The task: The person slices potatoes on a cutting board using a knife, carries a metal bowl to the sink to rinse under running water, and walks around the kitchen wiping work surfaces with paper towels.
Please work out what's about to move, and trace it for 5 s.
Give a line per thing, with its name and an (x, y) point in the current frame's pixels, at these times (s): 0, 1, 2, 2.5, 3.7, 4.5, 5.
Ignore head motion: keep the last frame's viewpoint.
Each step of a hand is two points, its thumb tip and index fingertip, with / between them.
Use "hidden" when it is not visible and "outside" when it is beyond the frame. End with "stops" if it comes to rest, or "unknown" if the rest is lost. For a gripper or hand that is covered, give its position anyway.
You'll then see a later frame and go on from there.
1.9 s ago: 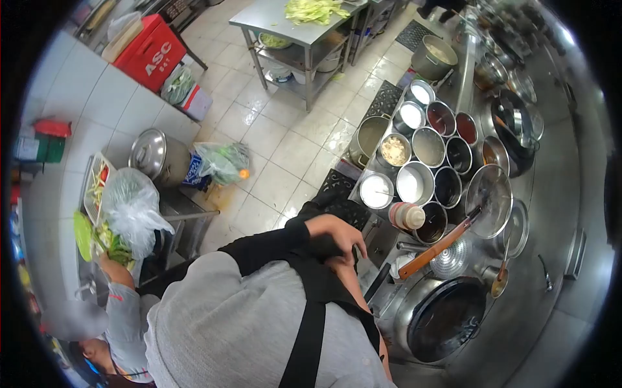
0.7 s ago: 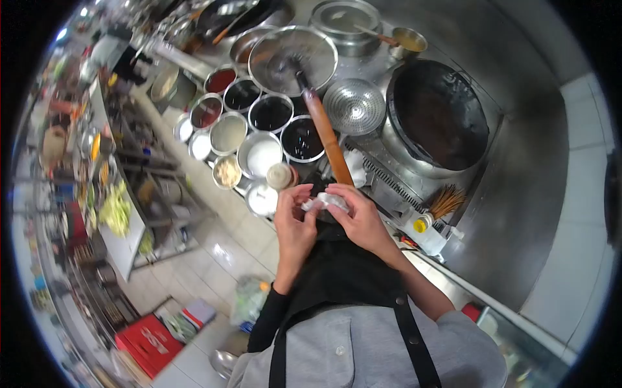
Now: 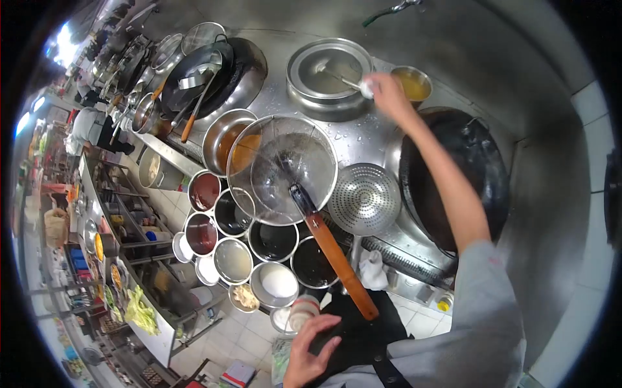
crumpled white paper towel: (366, 88) (428, 250) (477, 289) (486, 297) (483, 287) (484, 296) (483, 295)
left hand: (340, 340)/(337, 320) (393, 359)/(400, 346) (485, 289)/(490, 286) (487, 298)/(491, 297) (485, 287)/(489, 284) (487, 298)/(489, 297) (486, 298)/(486, 294)
right hand: (372, 84)/(366, 77) (433, 259)/(443, 250) (483, 302)/(488, 299) (438, 340)/(446, 337) (427, 337)/(434, 332) (434, 336)/(441, 332) (429, 337)/(434, 334)

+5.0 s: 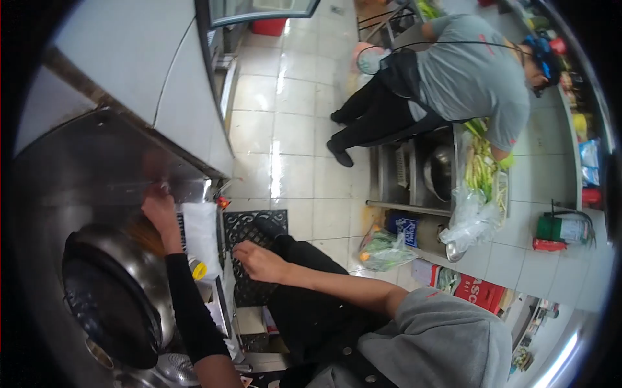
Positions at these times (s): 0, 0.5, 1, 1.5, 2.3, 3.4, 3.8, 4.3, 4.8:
white cloth hand towel: (220, 289) (220, 289) (220, 289) hidden hidden (241, 302) (245, 311) (250, 318) hidden
left hand: (163, 185)/(160, 186) (161, 188)/(161, 185) (163, 190)/(162, 183) (178, 262)/(176, 255) (240, 301)/(230, 303) (244, 297)/(248, 289) (245, 304)/(254, 291) (244, 305)/(247, 297) (315, 346)/(297, 331)
right hand: (246, 264)/(239, 258) (248, 265)/(240, 258) (249, 263)/(240, 257) (203, 226)/(190, 220) (234, 272)/(224, 264) (237, 324)/(245, 293) (246, 284)/(241, 296) (254, 342)/(258, 325) (350, 227)/(350, 222)

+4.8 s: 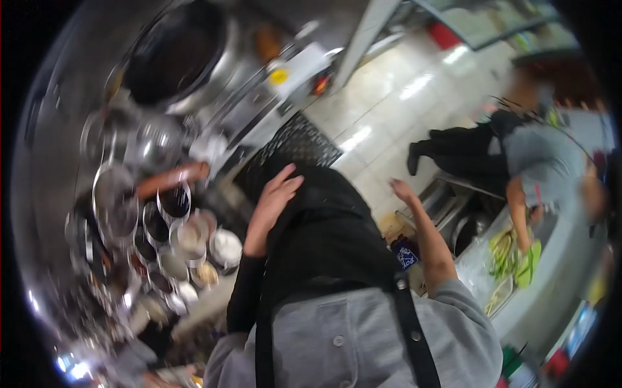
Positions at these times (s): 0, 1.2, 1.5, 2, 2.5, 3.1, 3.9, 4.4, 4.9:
left hand: (299, 179)/(293, 167) (232, 129)/(234, 114) (104, 114)/(105, 91) (131, 220)/(134, 217) (276, 362)/(276, 358) (328, 318)/(330, 313) (367, 332)/(368, 326) outside outside
right hand: (387, 181)/(388, 182) (255, 108)/(246, 106) (186, 111)/(184, 116) (125, 145)/(123, 152) (193, 375)/(188, 374) (281, 361)/(281, 357) outside outside outside

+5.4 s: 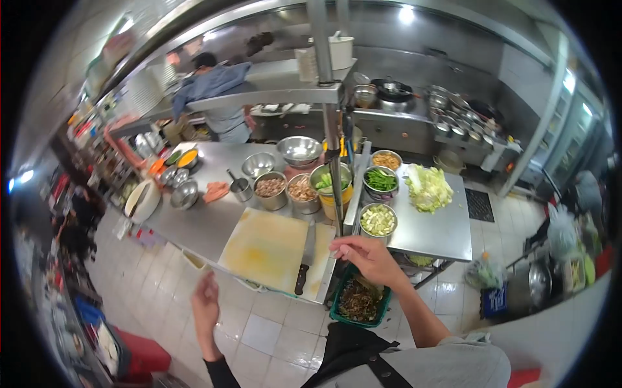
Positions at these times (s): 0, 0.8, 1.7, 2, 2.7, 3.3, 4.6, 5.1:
white paper towel sheet: hidden hidden hidden hidden hidden hidden (74, 153) (83, 143)
left hand: (214, 284)/(210, 273) (321, 26)/(326, 23) (126, 163)/(128, 151) (91, 237)/(98, 225) (130, 317)/(133, 318) (104, 245)/(106, 244) (77, 167)/(77, 166) (84, 140)/(84, 139)
right hand: (344, 250)/(334, 245) (318, 259)/(316, 253) (171, 212)/(189, 189) (136, 197)/(141, 180) (97, 216)/(98, 219) (134, 248)/(136, 250) (105, 228)/(105, 230) (97, 204)/(98, 205)

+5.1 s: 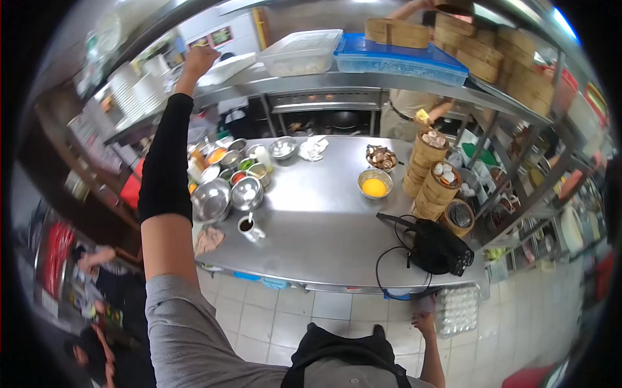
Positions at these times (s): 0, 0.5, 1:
left hand: (219, 53)/(217, 53) (213, 63)/(211, 64) (232, 58)/(219, 66)
right hand: (414, 313)/(412, 315) (373, 367)/(370, 366) outside

